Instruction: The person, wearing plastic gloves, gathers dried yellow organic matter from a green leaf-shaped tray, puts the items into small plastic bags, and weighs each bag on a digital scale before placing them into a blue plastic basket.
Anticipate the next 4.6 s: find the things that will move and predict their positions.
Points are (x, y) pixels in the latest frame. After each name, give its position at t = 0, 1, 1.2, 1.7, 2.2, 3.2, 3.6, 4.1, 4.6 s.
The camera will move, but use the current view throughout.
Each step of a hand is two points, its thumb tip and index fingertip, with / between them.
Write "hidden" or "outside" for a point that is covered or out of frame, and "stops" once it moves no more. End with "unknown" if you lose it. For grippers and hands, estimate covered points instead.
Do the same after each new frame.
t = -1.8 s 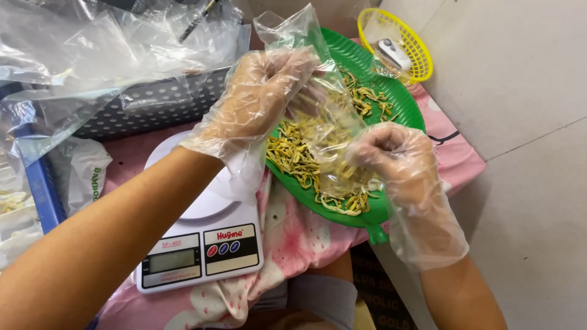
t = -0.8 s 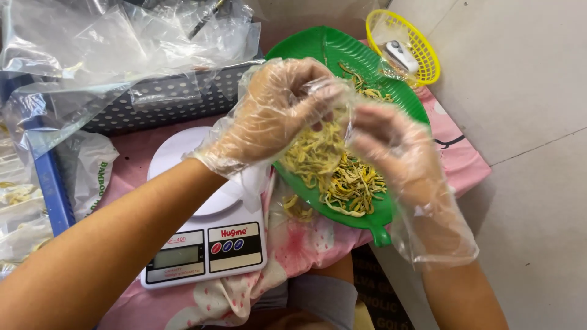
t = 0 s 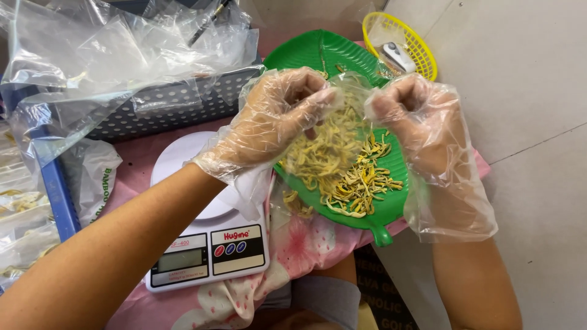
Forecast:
small clear plastic bag with dried yellow strips: (319, 147) (321, 151) (319, 150) (317, 155) (326, 148) (322, 158) (329, 144) (325, 143) (322, 123)
left hand: (334, 95)/(324, 112) (339, 110)/(331, 121) (334, 100)/(325, 115) (335, 104)/(328, 114) (337, 105)/(330, 114) (355, 143)/(349, 118) (353, 133)/(344, 125) (351, 119)/(336, 124) (337, 76)/(329, 84)
right hand: (373, 95)/(383, 110) (360, 127)/(376, 132) (362, 128)/(377, 108) (349, 143)/(364, 140) (391, 94)/(392, 61) (352, 142)/(359, 141) (424, 88)/(414, 58) (373, 105)/(366, 70) (317, 197)/(291, 181)

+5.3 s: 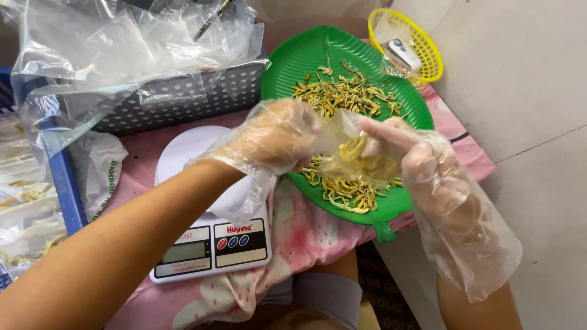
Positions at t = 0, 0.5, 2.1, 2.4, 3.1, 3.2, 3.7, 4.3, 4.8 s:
small clear plastic bag with dried yellow strips: (350, 151) (352, 137) (345, 131) (361, 121) (360, 122) (359, 121) (358, 129) (373, 94) (346, 137)
left hand: (326, 144)/(317, 146) (304, 202)/(280, 206) (343, 86)/(336, 103) (370, 123)/(349, 108) (355, 117)/(320, 128) (352, 116)/(318, 128) (362, 122)/(333, 123) (354, 100)/(333, 110) (345, 117)/(371, 131)
right hand: (393, 155)/(351, 129) (423, 114)/(373, 84) (365, 123)/(357, 117) (377, 122)/(372, 115) (377, 108)/(378, 140) (376, 110)/(374, 138) (377, 112)/(373, 119) (393, 85)/(403, 79) (350, 140)/(350, 133)

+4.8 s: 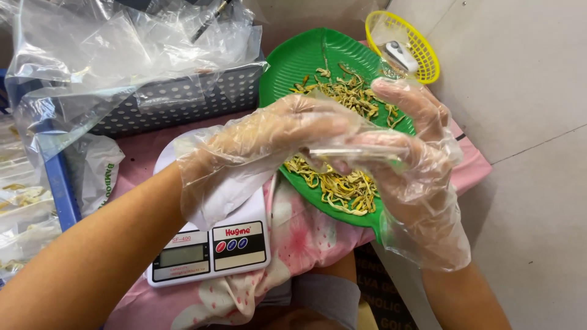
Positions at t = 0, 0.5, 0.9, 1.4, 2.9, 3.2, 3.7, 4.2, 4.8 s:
small clear plastic bag with dried yellow strips: (349, 147) (350, 116) (351, 112) (353, 118) (357, 114) (363, 111) (352, 142) (351, 152) (365, 140)
left hand: (348, 129)/(372, 141) (334, 140)/(380, 90) (329, 143)/(381, 113) (341, 152)/(374, 115) (352, 154)/(370, 95) (353, 138)/(348, 68) (326, 147)/(377, 113) (349, 127)/(354, 134) (358, 124)/(333, 155)
right hand: (352, 149)/(352, 143) (373, 148)/(367, 132) (364, 130)/(358, 117) (377, 127)/(377, 128) (365, 146)/(356, 135) (370, 139)/(368, 141) (374, 143)/(376, 142) (371, 148)/(370, 149) (381, 129)/(373, 128)

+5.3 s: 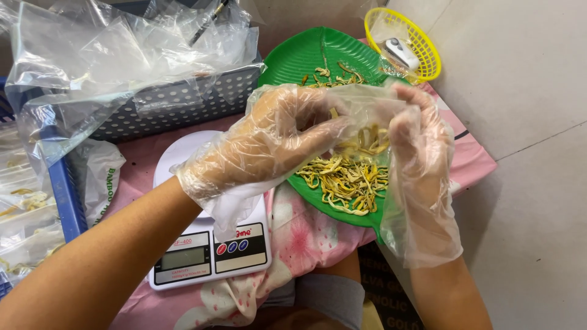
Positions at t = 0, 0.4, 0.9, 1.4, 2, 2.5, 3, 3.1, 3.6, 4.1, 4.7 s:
small clear plastic bag with dried yellow strips: (362, 124) (360, 115) (262, 137) (45, 202) outside outside (5, 261) (38, 255) stops
left hand: (348, 125)/(337, 150) (344, 124)/(339, 142) (214, 160)/(200, 177) outside outside outside outside outside (30, 191)/outside (109, 109)/(81, 88) (148, 95)/(134, 74)
right hand: (392, 121)/(396, 104) (354, 142)/(350, 124) (262, 164)/(267, 175) outside/(14, 243) outside outside outside outside outside (158, 93)/(161, 72) (162, 57)/(166, 78)

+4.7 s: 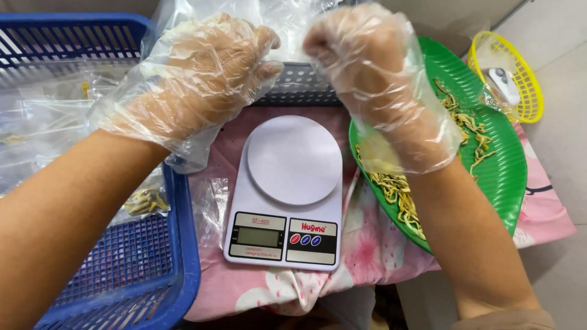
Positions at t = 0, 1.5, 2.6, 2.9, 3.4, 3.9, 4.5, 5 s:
empty clear plastic bag: hidden (470, 143) (420, 206) (410, 207) (411, 211) (414, 202) (433, 271) (428, 161)
left hand: (274, 68)/(268, 45) (416, 137)/(402, 148) (484, 161)/(467, 167) (491, 156)/(451, 174) (479, 172)/(447, 182) (483, 168)/(479, 172) (447, 46)/(436, 65) (410, 30)/(376, 21)
right hand: (316, 37)/(311, 59) outside/(582, 146) (503, 181)/(461, 175) (478, 183)/(477, 186) (474, 182)/(469, 188) (464, 176)/(457, 151) (431, 210)/(423, 206) (461, 205)/(463, 222)

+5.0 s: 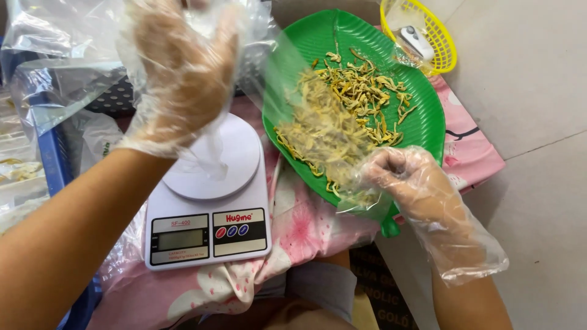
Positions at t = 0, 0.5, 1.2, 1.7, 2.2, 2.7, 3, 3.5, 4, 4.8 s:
empty clear plastic bag: (326, 133) (350, 177) (339, 182) (334, 163) (328, 167) (324, 150) (324, 155) (313, 170) (308, 166) (318, 154)
left hand: (241, 2)/outside (350, 148)/(332, 160) (352, 162)/(362, 145) (337, 128)/(302, 139) (347, 144)/(337, 154) (327, 120)/(316, 133) (330, 123)/(323, 148) (325, 129)/(304, 156) (326, 114)/(306, 145) (329, 110)/(312, 123)
right hand: (364, 169)/(371, 185) (361, 149)/(359, 169) (352, 151)/(381, 159) (363, 146)/(369, 149) (351, 124)/(355, 139) (375, 131)/(391, 121) (357, 151)/(368, 132) (351, 153)/(358, 149) (336, 144)/(335, 155) (355, 131)/(337, 136)

